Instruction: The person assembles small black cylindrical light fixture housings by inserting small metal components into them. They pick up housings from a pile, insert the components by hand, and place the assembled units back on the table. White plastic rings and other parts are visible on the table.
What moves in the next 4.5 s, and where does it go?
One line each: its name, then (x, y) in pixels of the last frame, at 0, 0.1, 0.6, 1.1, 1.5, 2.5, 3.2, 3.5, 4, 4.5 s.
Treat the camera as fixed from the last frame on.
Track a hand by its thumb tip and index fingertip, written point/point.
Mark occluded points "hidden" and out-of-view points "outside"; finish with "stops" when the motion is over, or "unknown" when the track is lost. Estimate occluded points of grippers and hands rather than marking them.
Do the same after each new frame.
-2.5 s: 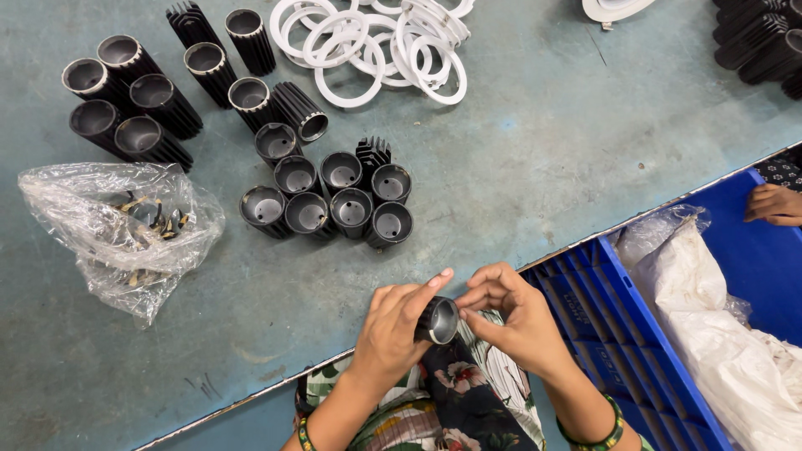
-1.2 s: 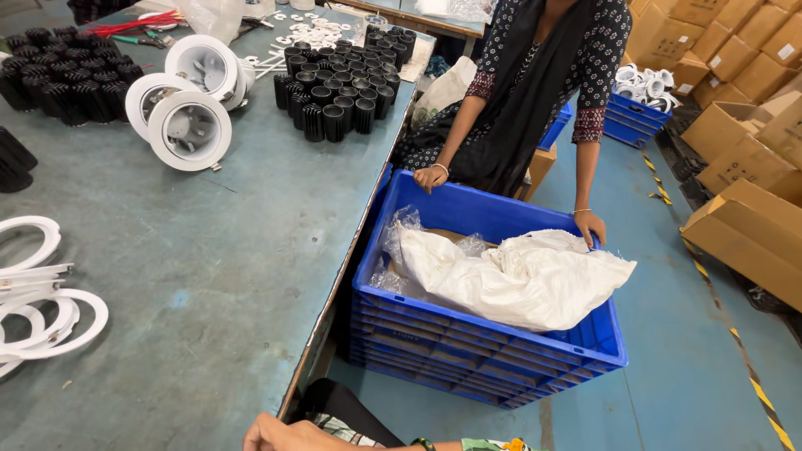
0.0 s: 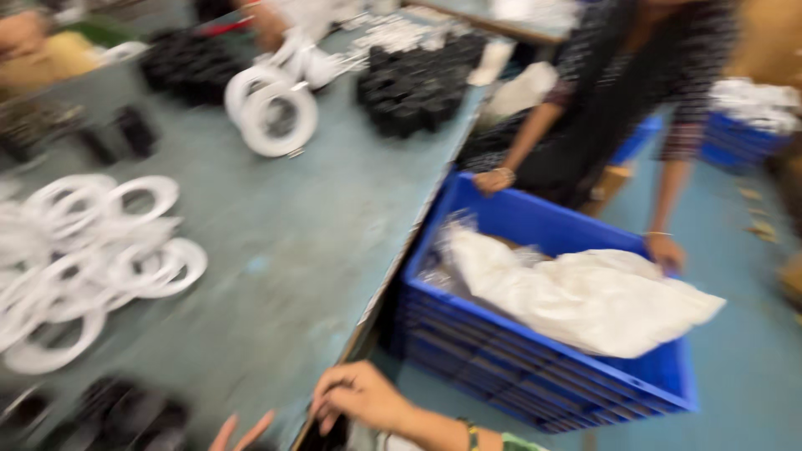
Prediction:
left hand: (306, 441)/(251, 399) outside/(242, 410) outside/(204, 423) outside/(208, 426) outside/(209, 424) outside/(228, 417) outside/(219, 419) outside/(218, 419) outside/(217, 418) outside/(223, 421)
right hand: (329, 398)/(318, 405) (313, 395)/(303, 400) outside/(244, 449) outside outside outside (285, 347)/(276, 340) (283, 332)/(274, 324) (291, 308)/(282, 299) outside/(250, 449)

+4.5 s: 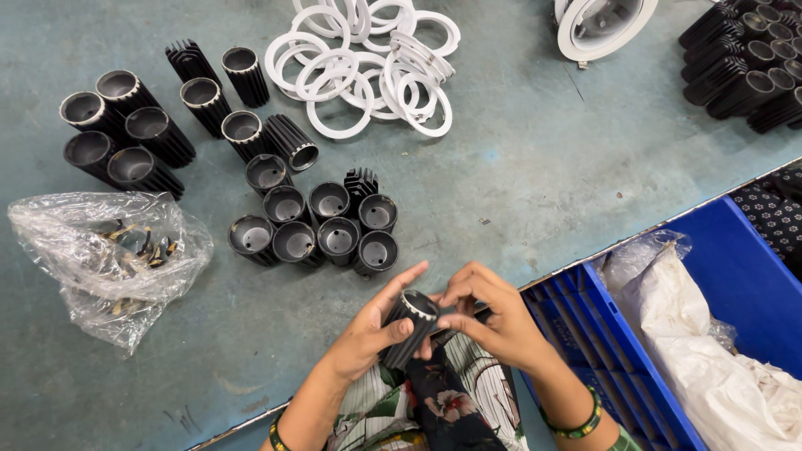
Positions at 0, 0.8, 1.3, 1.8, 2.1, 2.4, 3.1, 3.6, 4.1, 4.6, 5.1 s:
black ribbed cylindrical housing: (409, 326) (408, 335) (405, 333) (392, 320) (390, 320) (394, 311) (401, 316) (397, 329) stops
left hand: (412, 322)/(422, 264) (410, 320)/(424, 267) (409, 310)/(431, 273) (381, 283)/(417, 263) (378, 285)/(411, 266) (382, 280)/(418, 255) (388, 292)/(418, 268) (390, 306)/(411, 271) (403, 316)/(421, 273) (403, 315)/(417, 273) (400, 310)/(421, 275)
right hand: (441, 324)/(445, 305) (436, 338)/(449, 327) (435, 335)/(448, 322) (453, 304)/(461, 302) (487, 240)/(483, 234) (484, 235)/(492, 233) (480, 256)/(497, 235) (427, 322)/(433, 308) (432, 333)/(440, 318) stops

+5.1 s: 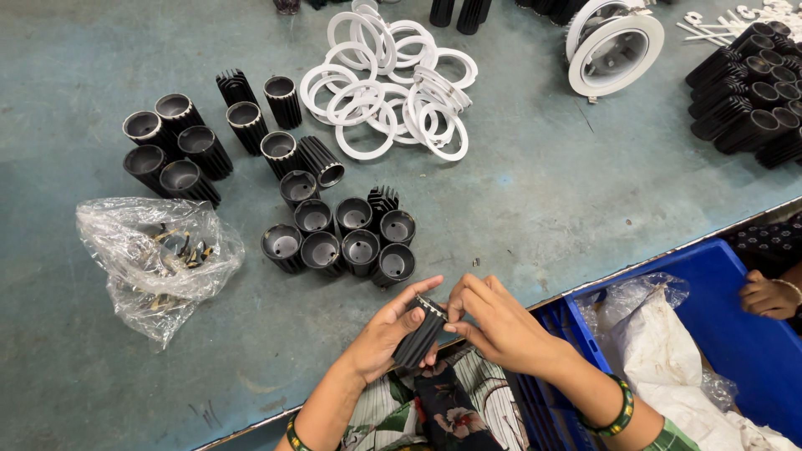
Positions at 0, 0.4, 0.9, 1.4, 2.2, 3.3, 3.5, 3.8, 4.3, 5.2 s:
left hand: (420, 307)/(439, 279) (419, 305)/(440, 279) (427, 313)/(431, 273) (424, 311)/(432, 274) (406, 295)/(439, 282) (402, 291)/(435, 279) (402, 292)/(435, 280) (404, 291)/(436, 277) (403, 292)/(436, 278) (386, 286)/(428, 273)
right hand: (449, 332)/(455, 318) (449, 329)/(455, 313) (452, 327)/(453, 314) (449, 325)/(455, 312) (454, 327)/(461, 320) (512, 249)/(517, 245) (515, 244)/(515, 243) (491, 261)/(491, 259) (479, 259)/(492, 240) (487, 273)/(491, 265)

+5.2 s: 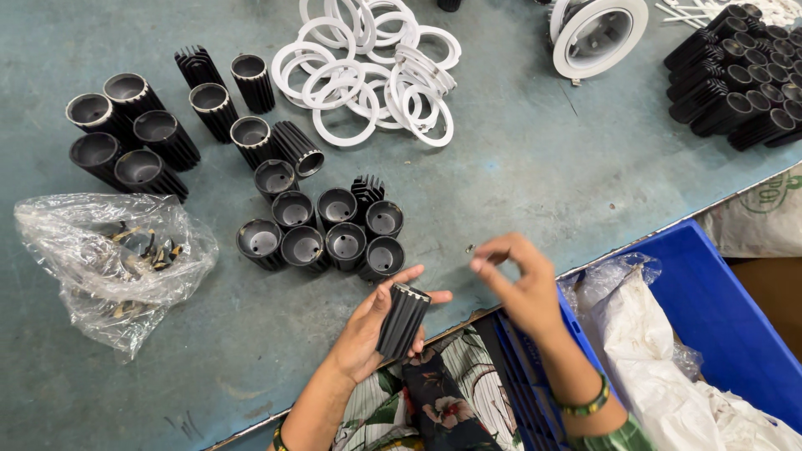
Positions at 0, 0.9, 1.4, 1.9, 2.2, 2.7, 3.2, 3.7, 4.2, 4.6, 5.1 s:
black ribbed cylindrical housing: (402, 321) (413, 325) (407, 326) (410, 326) (408, 325) (412, 324) (412, 326) (408, 321) (412, 327) stops
left hand: (377, 284)/(419, 267) (411, 302)/(420, 267) (395, 289)/(421, 268) (398, 290)/(427, 271) (394, 290)/(420, 268) (397, 290)/(422, 269) (399, 290)/(425, 270) (391, 285)/(423, 268) (403, 300)/(420, 266) (413, 314)/(419, 267) (419, 322)/(419, 268)
right hand: (479, 267)/(482, 258) (443, 316)/(443, 305) (481, 309)/(481, 308) (441, 313)/(438, 300) (485, 275)/(483, 267) (476, 248)/(473, 242) (480, 237)/(478, 221) (489, 239)/(480, 232) (443, 318)/(438, 303) (444, 322)/(440, 310) (446, 322)/(442, 312)

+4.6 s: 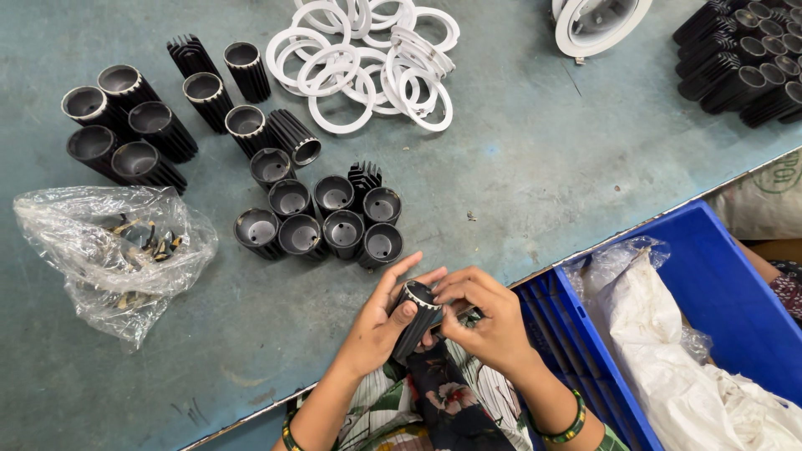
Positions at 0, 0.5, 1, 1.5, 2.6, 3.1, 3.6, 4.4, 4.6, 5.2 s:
black ribbed cylindrical housing: (415, 318) (417, 318) (427, 323) (432, 326) (432, 328) (428, 324) (425, 309) (426, 294) (434, 290) (437, 286)
left hand: (412, 302)/(419, 255) (418, 311)/(418, 256) (453, 359)/(416, 262) (458, 378)/(413, 260) (458, 384)/(408, 262) (448, 377)/(410, 253) (410, 343)/(399, 261) (420, 347)/(413, 311) (431, 362)/(426, 309) (442, 357)/(434, 333)
right hand: (445, 310)/(440, 298) (447, 310)/(442, 300) (457, 300)/(454, 285) (442, 302)/(439, 295) (442, 311)/(443, 291) (469, 284)/(465, 279) (410, 385)/(447, 301) (452, 302)/(416, 280) (458, 297)/(421, 278) (460, 296)/(426, 269)

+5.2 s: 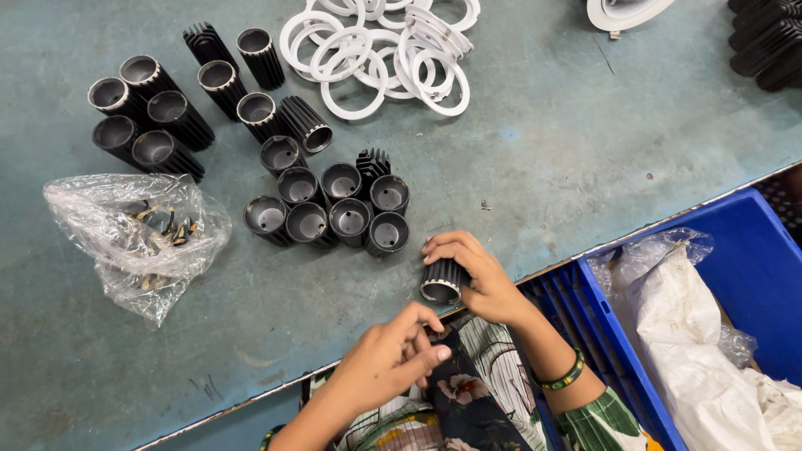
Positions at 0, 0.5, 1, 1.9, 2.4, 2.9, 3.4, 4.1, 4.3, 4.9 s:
black ribbed cylindrical housing: (442, 278) (439, 278) (436, 278) (441, 277) (441, 282) (443, 280) (452, 281) (454, 272) stops
left hand: (443, 351)/(437, 326) (441, 345)/(427, 328) (433, 319)/(417, 292) (436, 342)/(421, 289) (450, 341)/(436, 317) (433, 321)/(417, 291) (441, 334)/(434, 299) (451, 317)/(439, 285) (454, 319)/(432, 293) (448, 307)/(438, 285)
right hand: (467, 289)/(430, 262) (464, 286)/(429, 260) (455, 286)/(426, 257) (460, 284)/(432, 258) (459, 285)/(433, 261) (459, 283)/(437, 263) (461, 282)/(444, 264) (473, 280)/(447, 254) (475, 282)/(446, 251) (475, 278)/(453, 253)

